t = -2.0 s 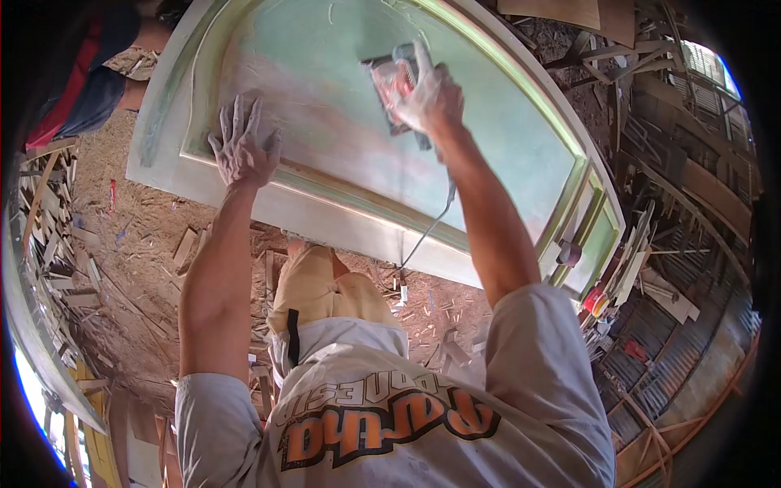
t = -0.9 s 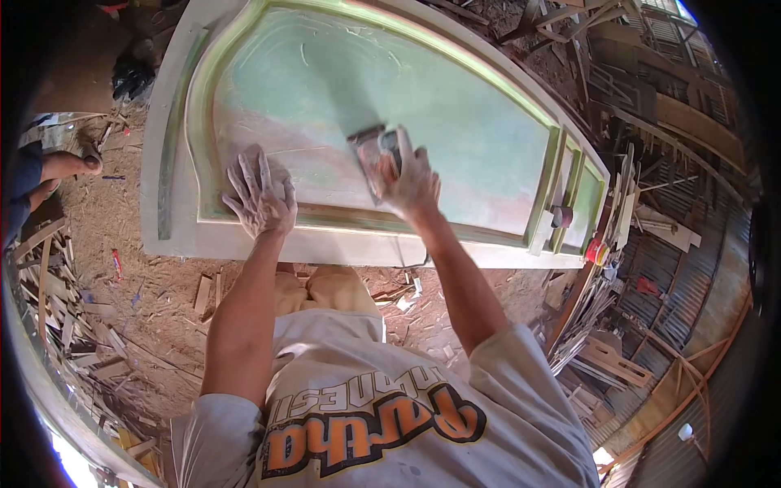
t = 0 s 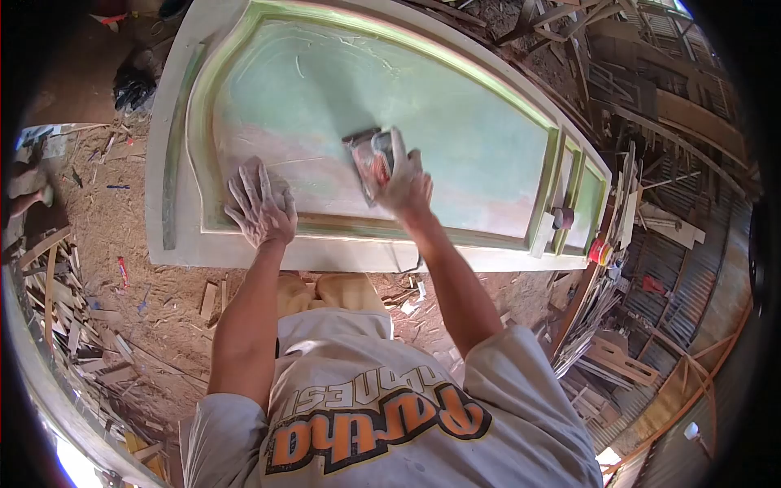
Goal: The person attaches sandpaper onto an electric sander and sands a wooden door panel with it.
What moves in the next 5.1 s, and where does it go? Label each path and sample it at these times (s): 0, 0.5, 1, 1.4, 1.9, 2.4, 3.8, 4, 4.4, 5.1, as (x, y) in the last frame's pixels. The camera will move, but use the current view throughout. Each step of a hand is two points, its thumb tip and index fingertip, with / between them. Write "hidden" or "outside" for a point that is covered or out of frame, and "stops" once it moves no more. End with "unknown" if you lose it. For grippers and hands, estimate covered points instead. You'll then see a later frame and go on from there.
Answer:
red and dark teal electric sander: (375, 162) (417, 106) (370, 143) (357, 142) (407, 120) (421, 142) (431, 142) (414, 174) (424, 112) (415, 164)
left hand: (285, 195)/(260, 165) (286, 194)/(260, 164) (295, 185)/(270, 156) (370, 153)/(344, 117) (420, 126)/(399, 91) (422, 149)/(417, 117) (434, 149)/(430, 117) (410, 184)/(410, 153) (428, 114)/(428, 85) (414, 171)/(412, 141)
right hand: (368, 170)/(398, 130) (419, 104)/(446, 68) (365, 158)/(397, 110) (370, 226)/(382, 166) (489, 225)/(505, 232) stops

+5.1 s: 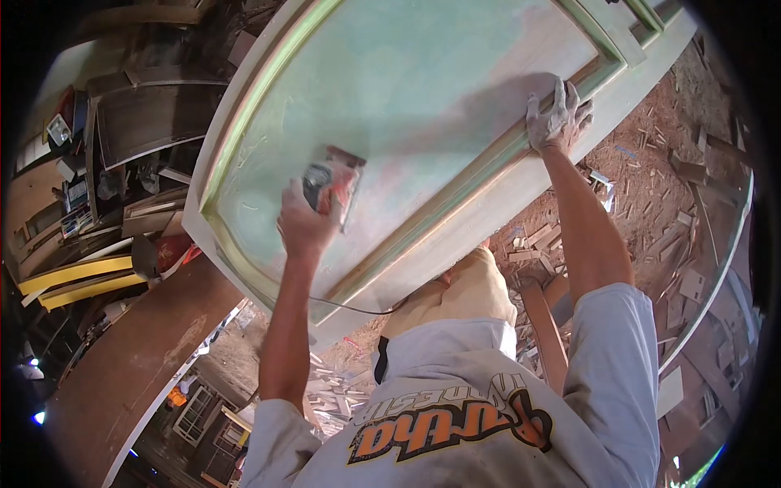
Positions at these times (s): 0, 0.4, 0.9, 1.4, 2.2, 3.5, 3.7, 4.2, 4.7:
red and dark teal electric sander: (332, 187) (288, 112) (382, 187) (310, 112) (304, 166) (341, 236) (313, 226) (280, 204) (292, 228)
left hand: (336, 194)/(304, 183) (288, 102)/(258, 96) (388, 201)/(357, 184) (313, 107)/(281, 98) (305, 170)/(275, 162) (345, 247)/(313, 231) (317, 235)/(287, 224) (281, 206)/(251, 202) (294, 234)/(260, 229)

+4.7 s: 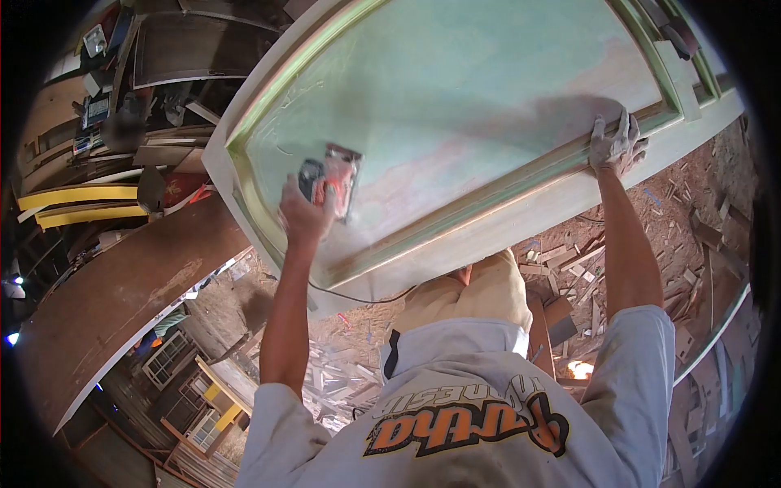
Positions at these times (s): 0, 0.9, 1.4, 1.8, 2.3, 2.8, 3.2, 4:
red and dark teal electric sander: (331, 182) (365, 204) (333, 142) (397, 163) (380, 113) (399, 85) (411, 101) (469, 84)
left hand: (331, 188)/(294, 175) (366, 218)/(340, 200) (335, 142)/(307, 135) (400, 180)/(366, 153) (385, 116)/(352, 106) (401, 87)/(365, 62) (412, 106)/(380, 84) (469, 94)/(441, 65)

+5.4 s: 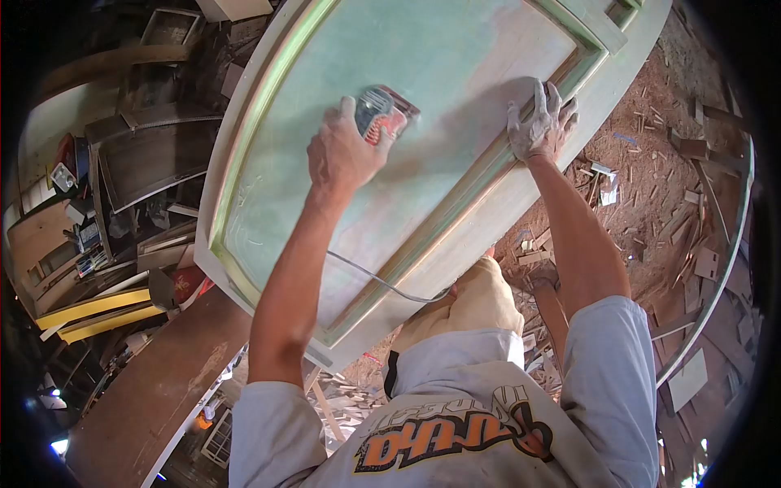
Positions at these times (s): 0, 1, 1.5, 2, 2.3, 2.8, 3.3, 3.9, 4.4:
red and dark teal electric sander: (382, 118) (357, 116) (291, 204) (322, 165) (363, 92) outside outside outside outside
left hand: (382, 130)/(350, 108) (355, 99)/(363, 90) (301, 277)/(279, 274) (297, 279)/(275, 274) (298, 279)/(274, 275) (298, 278)/(275, 274) (321, 288)/(317, 286) (322, 288)/(321, 285) (320, 290)/(314, 288)

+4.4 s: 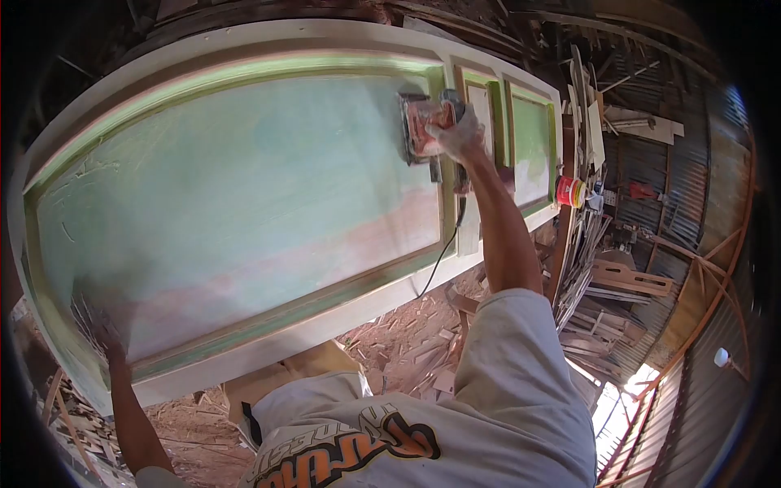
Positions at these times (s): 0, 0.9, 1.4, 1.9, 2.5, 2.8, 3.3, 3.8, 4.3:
red and dark teal electric sander: (430, 124) (430, 99) (437, 154) (433, 153) (434, 127) (434, 187) (419, 98) (356, 101) (425, 104)
right hand: (428, 128)/(456, 110) (429, 97)/(454, 85) (436, 162)/(462, 142) (435, 160)/(458, 142) (433, 129)/(456, 115) (435, 194)/(459, 180) (418, 92)/(447, 81) (357, 96)/(390, 85) (423, 101)/(449, 87)

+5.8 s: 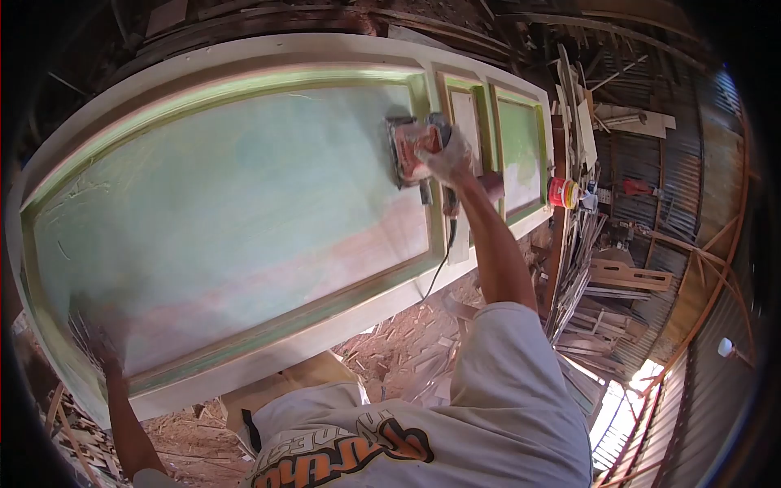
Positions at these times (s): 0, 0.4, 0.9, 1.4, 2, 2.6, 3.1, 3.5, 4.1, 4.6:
red and dark teal electric sander: (416, 148) (415, 195) (399, 105) (385, 228) (369, 108) (378, 250) (372, 124) (375, 130) (380, 175) (366, 115)
left hand: (100, 326)/(95, 325) (102, 329)/(97, 327) (102, 331)/(95, 326) (104, 329)/(97, 321) (101, 324)/(88, 311) (105, 323)/(87, 316) (169, 293)/(139, 295) (171, 291)/(141, 293) unknown
right hand: (416, 148)/(440, 132) (415, 202)/(437, 185) (398, 105)/(421, 91) (392, 243)/(408, 223) (369, 112)/(392, 80) (386, 259)/(401, 237) (373, 127)/(393, 98) (377, 134)/(396, 108) (390, 186)/(404, 162) (369, 119)/(384, 87)

